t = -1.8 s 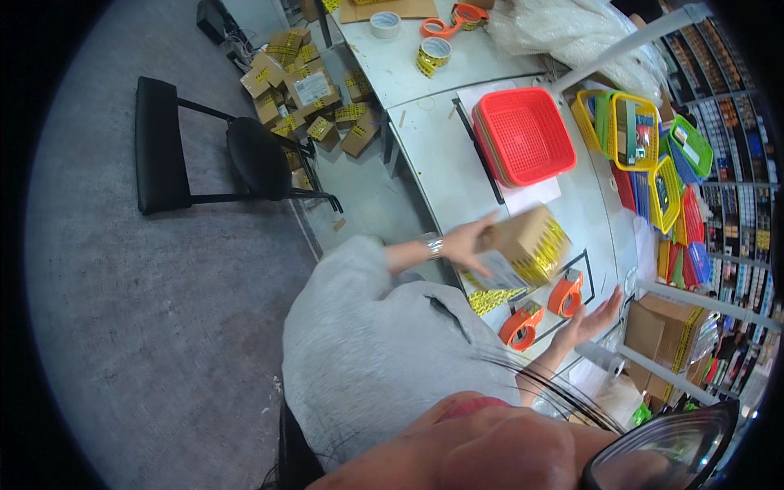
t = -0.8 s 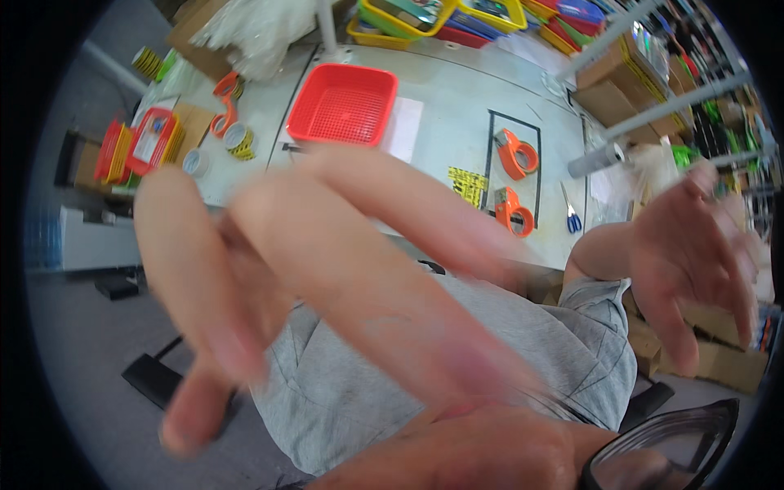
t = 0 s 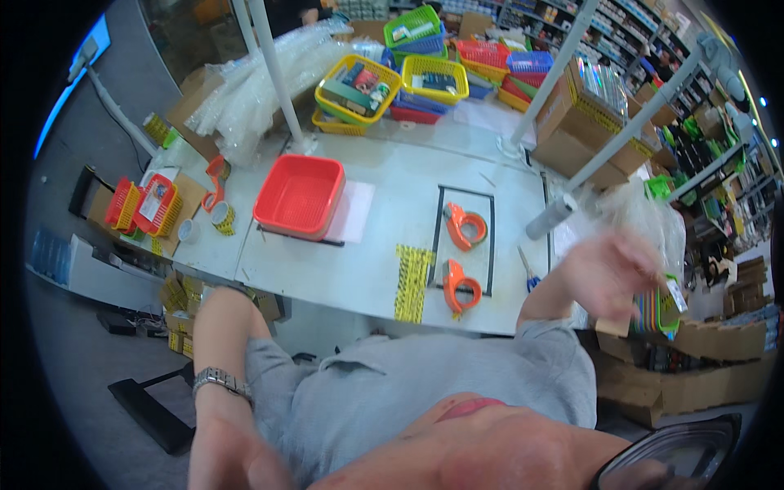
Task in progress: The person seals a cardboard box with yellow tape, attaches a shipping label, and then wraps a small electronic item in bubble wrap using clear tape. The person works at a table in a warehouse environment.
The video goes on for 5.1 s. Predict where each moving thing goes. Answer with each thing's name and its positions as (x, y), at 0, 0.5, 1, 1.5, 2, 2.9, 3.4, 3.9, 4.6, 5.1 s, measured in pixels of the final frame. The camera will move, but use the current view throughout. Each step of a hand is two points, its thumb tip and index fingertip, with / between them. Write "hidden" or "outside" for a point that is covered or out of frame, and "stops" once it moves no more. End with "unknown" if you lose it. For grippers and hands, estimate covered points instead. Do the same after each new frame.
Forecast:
yellow plastic basket: (434, 80) (434, 80) (444, 79) (405, 135) (374, 240) (328, 204) (288, 185) (303, 193) stops
dark blue product box: (428, 82) (428, 82) (428, 82) (392, 133) (368, 261) (331, 213) (399, 204) (402, 214) stops
small round black and silver item: (450, 83) (450, 83) (439, 100) (425, 121) (357, 222) hidden hidden (402, 209) stops
white printed paper slip: hidden (418, 80) (417, 106) (417, 146) (382, 228) (326, 198) (290, 184) (311, 194) (311, 200) (305, 198)
left hand: outside (342, 240)/(330, 230) (306, 207)/(302, 196) (315, 189)/(334, 186) (326, 257)/(348, 248) (295, 240)/(304, 226) (259, 201)/(245, 201) (288, 222)/(281, 188) (306, 222)/(311, 200) (317, 226)/(312, 217)
right hand: (629, 325)/(657, 289) (442, 103)/(441, 113) (453, 87)/(450, 91) (456, 145)/(454, 153) (385, 213)/(393, 188) (334, 231)/(325, 200) (395, 216)/(397, 193) (392, 237)/(409, 206) (388, 302)/(387, 292) (367, 312)/(364, 311)

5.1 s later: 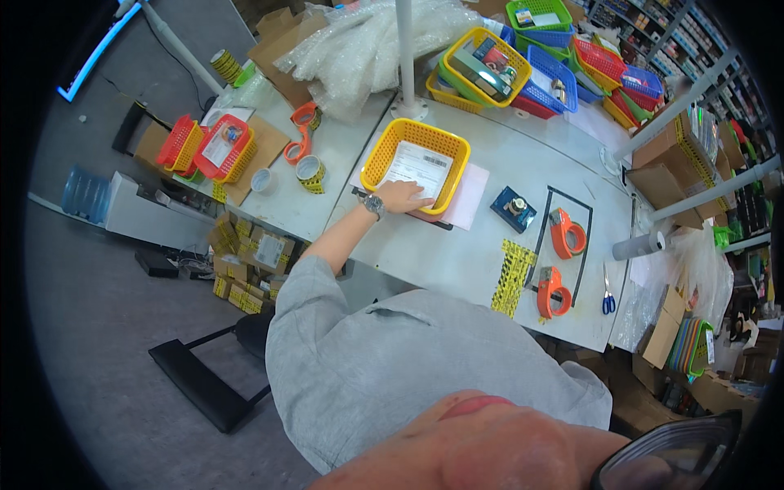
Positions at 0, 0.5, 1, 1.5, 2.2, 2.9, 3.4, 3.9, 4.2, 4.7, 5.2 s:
bubble wrap sheet: hidden hidden (325, 11) outside (474, 233) (468, 235) (412, 246) (453, 236) (482, 227) (482, 225) (471, 217)
orange tape dispenser: (566, 234) (566, 234) (566, 234) (566, 234) (566, 234) (576, 237) (602, 215) stops
orange tape dispenser: (552, 293) (552, 293) (552, 293) (552, 293) (552, 293) (552, 293) (552, 293) (588, 291) (613, 306) stops
left hand: (429, 204)/(419, 191) (362, 53)/(354, 46) (349, 5)/(340, 7) (350, 17)/(345, 10) (496, 295)/(505, 281) (472, 245)/(466, 235) (441, 259)/(429, 251) (478, 246)/(474, 235) (490, 246)/(493, 238) (495, 243)/(497, 228) (485, 233)/(486, 218)
right hand: (463, 301)/(457, 298) (467, 305)/(465, 301) (476, 335)/(480, 334) (469, 314)/(473, 309) (502, 264)/(498, 258) (555, 246)/(564, 232) (537, 250)/(562, 220) (569, 281)/(597, 254) (504, 246)/(491, 225) (527, 222)/(492, 208) (495, 226)/(478, 203)

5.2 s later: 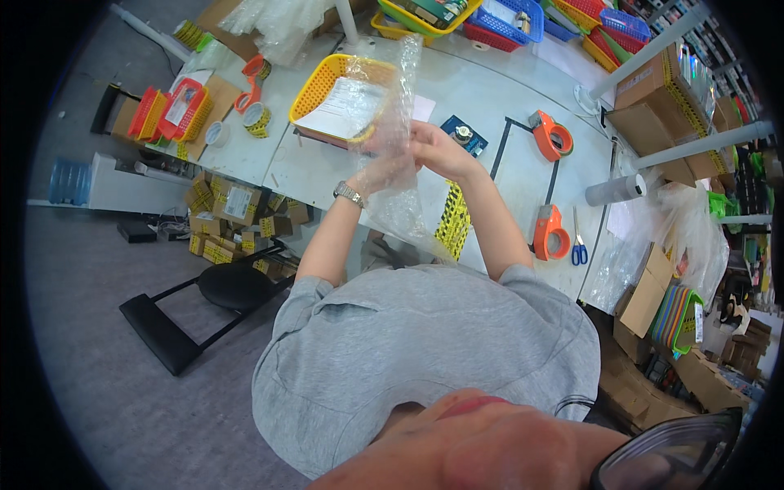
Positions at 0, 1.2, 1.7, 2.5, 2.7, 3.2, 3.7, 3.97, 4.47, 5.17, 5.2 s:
bubble wrap sheet: (390, 141) (404, 86) (401, 90) (471, 95) (473, 99) (478, 106) (472, 109) (479, 110) (440, 94) (436, 145) (436, 144)
left hand: (415, 160)/(421, 146) (353, 115)/(358, 112) (351, 110)/(346, 100) (417, 133)/(393, 99) (458, 143)/(439, 99) (431, 120)/(436, 108) (433, 136)/(436, 127) (425, 134)/(431, 125) (399, 139)/(389, 114) (429, 197)/(423, 166) (429, 196)/(422, 165)
right hand: (401, 144)/(388, 123) (446, 112)/(442, 113) (443, 119)/(438, 120) (525, 89)/(512, 79) (473, 136)/(453, 112) (520, 95)/(526, 78) (537, 80)/(526, 74) (556, 72)/(548, 67) (485, 58)/(482, 61) (468, 151)/(476, 128) (464, 150)/(471, 126)

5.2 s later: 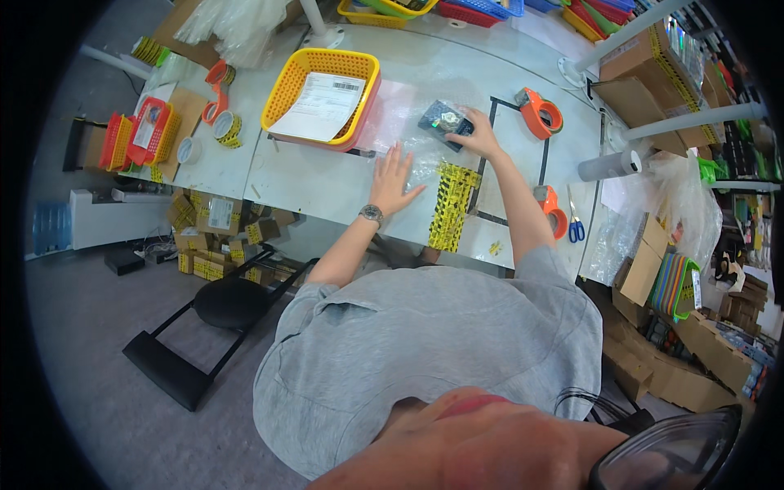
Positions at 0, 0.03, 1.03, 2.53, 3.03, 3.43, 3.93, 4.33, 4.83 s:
dark blue product box: (445, 125) (442, 123) (518, 126) (518, 126) (429, 166) (428, 167) (432, 167) (430, 166) (432, 160)
small round black and silver item: (450, 120) (447, 120) (503, 162) (502, 177) stops
bubble wrap sheet: (420, 129) (420, 128) (439, 141) (439, 141) (439, 141) (439, 141) (435, 145) (441, 129) (442, 120)
left hand: (419, 184)/(410, 153) (419, 183)/(408, 152) (429, 217)/(429, 175) (405, 191)/(389, 153) (410, 184)/(404, 153) (409, 181)/(399, 146) (421, 174)/(423, 151) (423, 176)/(424, 150) (427, 182)/(441, 168)
right hand: (455, 132)/(460, 107) (450, 131)/(456, 106) (490, 158)/(501, 150) (441, 194)/(466, 154) (449, 192)/(458, 170) (436, 221)/(439, 201) (428, 231)/(427, 217) (441, 188)/(442, 183) (446, 149)/(447, 145)

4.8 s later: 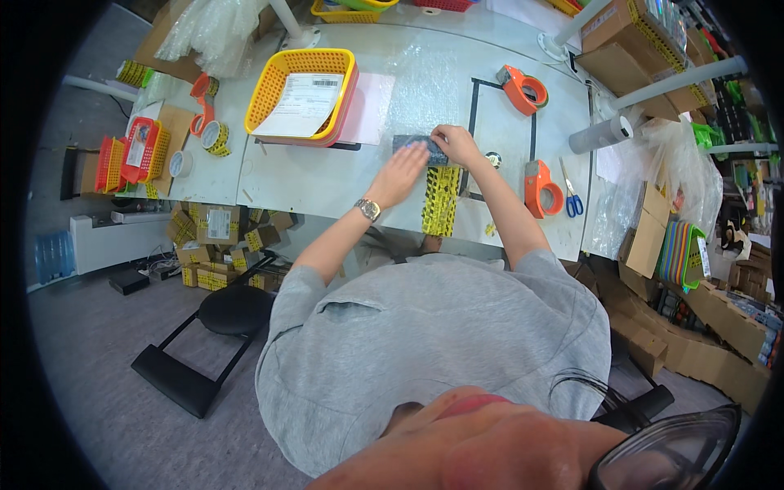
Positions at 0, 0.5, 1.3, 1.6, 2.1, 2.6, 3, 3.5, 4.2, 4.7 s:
dark blue product box: (419, 151) (423, 148) (409, 149) (414, 165) (416, 179) (422, 217) (431, 194) (419, 187) (427, 181) (421, 176)
bubble wrap sheet: (425, 110) (427, 111) (415, 124) (413, 134) (414, 149) (418, 182) (426, 167) (417, 177) stops
left hand: (415, 172)/(427, 157) (403, 157)/(415, 137) (396, 145)/(376, 145) (381, 177)/(379, 176) (374, 180)/(371, 177) (410, 137)/(433, 152) (424, 201)/(426, 184) (417, 161)/(419, 149) (417, 185)/(426, 159) (415, 200)/(415, 166)
right hand: (432, 138)/(433, 135) (439, 164)/(432, 142) (416, 165)/(410, 128) (421, 183)/(409, 146) (426, 200)/(414, 163) (436, 237)/(422, 199) (433, 204)/(429, 176) (429, 208)/(425, 166) (424, 203)/(433, 158) (501, 190)/(513, 176)

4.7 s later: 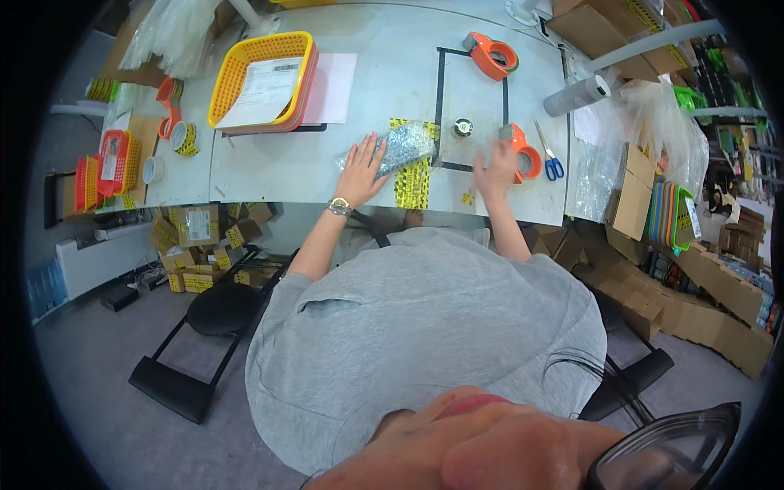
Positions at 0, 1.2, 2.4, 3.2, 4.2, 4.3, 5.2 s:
dark blue product box: (391, 151) (389, 144) (394, 136) (389, 134) (383, 142) stops
bubble wrap sheet: (391, 149) (389, 143) (394, 135) (388, 131) (381, 140) stops
orange tape dispenser: (522, 154) (421, 176) (517, 172) (512, 177) (516, 174) (515, 173) (496, 193)
left hand: (387, 175)/(384, 141) (395, 167)/(382, 128) (406, 146)/(384, 116) (393, 154)/(385, 124) (376, 161)/(394, 139) (378, 146)/(390, 124) (409, 133)/(413, 114)
right hand: (475, 158)/(487, 142) (423, 191)/(417, 176) (473, 178)/(488, 154) (445, 157)/(458, 129) (489, 185)/(518, 157) (493, 184)/(524, 154) (518, 212)/(497, 173)

